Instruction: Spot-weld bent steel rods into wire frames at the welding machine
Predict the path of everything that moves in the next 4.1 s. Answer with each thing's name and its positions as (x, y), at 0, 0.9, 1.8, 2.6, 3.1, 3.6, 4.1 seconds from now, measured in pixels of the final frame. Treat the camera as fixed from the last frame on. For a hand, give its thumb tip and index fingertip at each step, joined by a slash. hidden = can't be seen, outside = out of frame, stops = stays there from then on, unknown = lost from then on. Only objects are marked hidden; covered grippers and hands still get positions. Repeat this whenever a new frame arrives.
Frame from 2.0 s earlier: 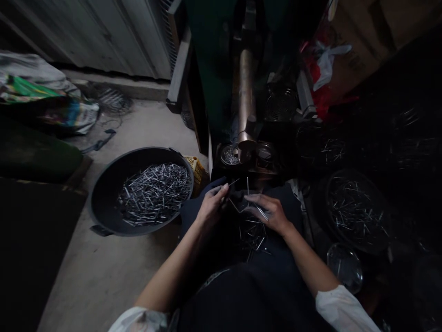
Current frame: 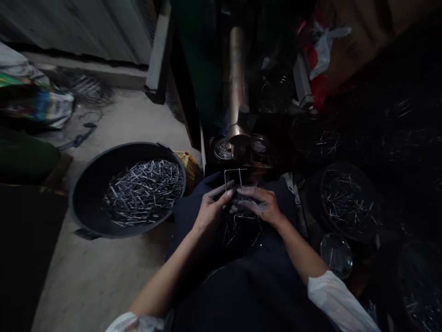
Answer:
bent steel rod frame: (231, 176) (226, 169) (225, 167) (223, 143) (222, 142) (147, 187) hidden
bunch of short steel rods: (249, 203) (246, 199) (245, 196) (254, 163) (253, 163) (277, 183) (275, 185)
left hand: (234, 192)/(232, 181) (229, 185)/(229, 173) (227, 183)/(229, 173) (226, 153)/(227, 149) (225, 150)/(227, 147) (155, 177)/(161, 180) (231, 216)/(230, 217)
right hand: (242, 204)/(237, 193) (237, 198)/(232, 186) (235, 196)/(231, 185) (241, 162)/(241, 165) (240, 159)/(240, 161) (263, 184)/(264, 181) (266, 188)/(266, 179)

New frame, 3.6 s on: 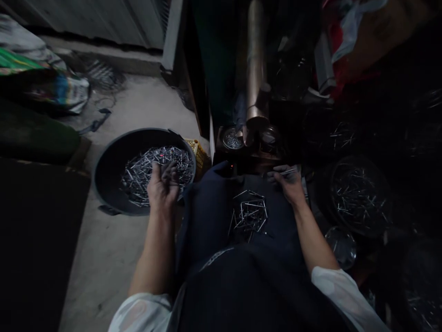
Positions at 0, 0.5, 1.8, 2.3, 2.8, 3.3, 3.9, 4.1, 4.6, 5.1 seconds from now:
bent steel rod frame: hidden (243, 195) (244, 171) (239, 161) (239, 154) (238, 154) (236, 129) (235, 132) hidden hidden
bunch of short steel rods: (287, 172) (285, 174) (262, 197) (261, 187) (259, 180) (264, 171) (269, 150) (271, 156) (286, 173) (282, 172)
left hand: (170, 160)/(175, 164) (239, 202)/(238, 203) (246, 189)/(240, 189) (241, 180)/(236, 179) (240, 173)/(234, 173) (240, 165)/(234, 166) (239, 139)/(232, 141) (236, 142)/(228, 141) (237, 194)/(236, 192) (241, 192)/(243, 191)
right hand: (273, 173)/(274, 170) (276, 176)/(276, 168) (253, 198)/(248, 187) (251, 189)/(246, 177) (250, 183)/(245, 171) (247, 174)/(249, 161) (254, 144)/(254, 147) (258, 151)/(258, 150) (277, 174)/(278, 170) (274, 176)/(275, 171)

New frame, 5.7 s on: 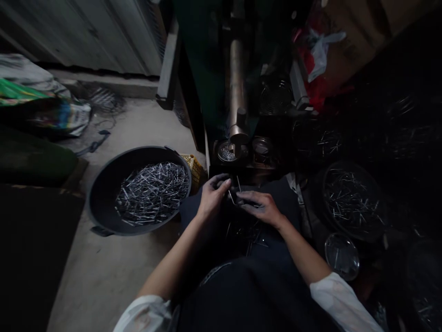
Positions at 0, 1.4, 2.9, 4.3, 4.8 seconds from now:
bent steel rod frame: (230, 193) (227, 170) (225, 146) hidden hidden
left hand: (232, 181)/(230, 179) (229, 188)/(228, 183) (228, 156)/(225, 154) (240, 217)/(244, 206) (235, 216)/(231, 217)
right hand: (242, 208)/(236, 195) (238, 196)/(233, 183) (243, 159)/(244, 162) (357, 234)/(357, 237) (342, 250)/(346, 251)

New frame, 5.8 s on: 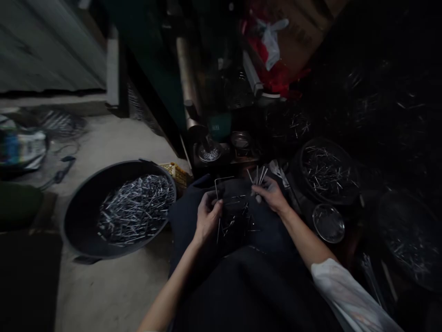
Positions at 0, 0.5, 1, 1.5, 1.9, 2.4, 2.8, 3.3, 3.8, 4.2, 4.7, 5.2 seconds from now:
bent steel rod frame: (220, 192) (209, 182) (201, 170) (198, 164) (197, 163) (190, 141) (191, 142) hidden hidden hidden hidden hidden
bent steel rod frame: hidden hidden hidden hidden hidden hidden hidden hidden hidden hidden (210, 227) (194, 226)
bunch of short steel rods: (259, 177) (238, 202) (232, 191) (229, 184) (228, 180) (244, 159) (252, 158) (258, 162) (261, 167) (260, 167) (258, 169) (257, 172)
left hand: (224, 199)/(221, 194) (214, 195)/(212, 190) (207, 185)/(204, 179) (204, 179)/(201, 174) (203, 176)/(201, 172) (194, 149)/(191, 148) (195, 149)/(191, 148) (195, 194)/(192, 196) (235, 224)/(237, 226) (235, 234)/(234, 226) (207, 217)/(210, 217) (203, 216)/(200, 220)
right hand: (253, 186)/(255, 185) (224, 201)/(216, 192) (218, 191)/(209, 183) (215, 185)/(206, 177) (213, 182)/(205, 175) (229, 156)/(225, 152) (237, 158)/(237, 154) (249, 169)/(251, 164) (249, 170)/(256, 165) (248, 171)/(255, 167) (246, 172)/(251, 171) (246, 173)/(249, 174)

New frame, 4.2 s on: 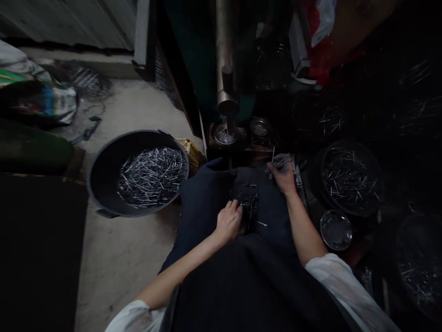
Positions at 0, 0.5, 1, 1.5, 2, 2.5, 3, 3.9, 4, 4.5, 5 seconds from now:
bent steel rod frame: hidden (220, 211) (205, 207) (211, 194) (217, 181) (223, 168) (223, 159) (224, 156) (223, 154) (221, 148) (220, 144)
bunch of short steel rods: (281, 161) (278, 163) (277, 166) (277, 165) (277, 167) (249, 193) (246, 183) (250, 180) (250, 178) (247, 173) (247, 170)
left hand: (242, 222)/(241, 214) (218, 201)/(220, 201) (216, 200)/(212, 203) (207, 187)/(204, 183) (200, 204)/(198, 208) (226, 176)/(224, 173) (228, 167)/(226, 165) (228, 162)/(227, 161) (227, 161)/(227, 160) (224, 154)/(225, 154) (223, 151)/(224, 151)
right hand: (268, 163)/(275, 160) (265, 164)/(270, 164) (265, 164)/(267, 166) (265, 164)/(267, 166) (265, 165)/(267, 167) (239, 193)/(231, 182) (238, 183)/(230, 171) (236, 180)/(231, 168) (236, 179)/(231, 166) (234, 173)/(228, 161) (233, 170)/(227, 158)

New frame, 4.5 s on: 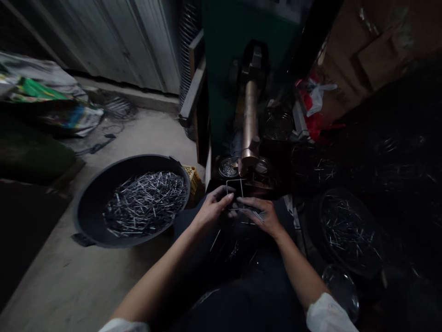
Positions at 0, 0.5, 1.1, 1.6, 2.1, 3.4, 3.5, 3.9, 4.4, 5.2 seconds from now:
bent steel rod frame: (233, 187) (233, 183) (234, 177) (231, 164) hidden hidden hidden hidden hidden hidden
bent steel rod frame: hidden hidden hidden hidden hidden (238, 198) (237, 196) (234, 190) (233, 185) (234, 184)
bunch of short steel rods: (255, 214) (255, 212) (261, 194) (265, 191) (282, 208) (256, 220) (256, 219) (256, 214) (256, 209) (255, 197)
left hand: (236, 194)/(235, 192) (237, 192)/(235, 190) (237, 183)/(236, 179) (236, 168)/(232, 166) unknown
right hand: (242, 212)/(238, 201) (242, 210)/(238, 198) (247, 193)/(247, 186) (253, 187)/(252, 183) (267, 209)/(267, 204) (244, 223)/(240, 208) (244, 221)/(240, 207) (243, 216)/(238, 201) (242, 212)/(238, 197) (242, 199)/(242, 186)

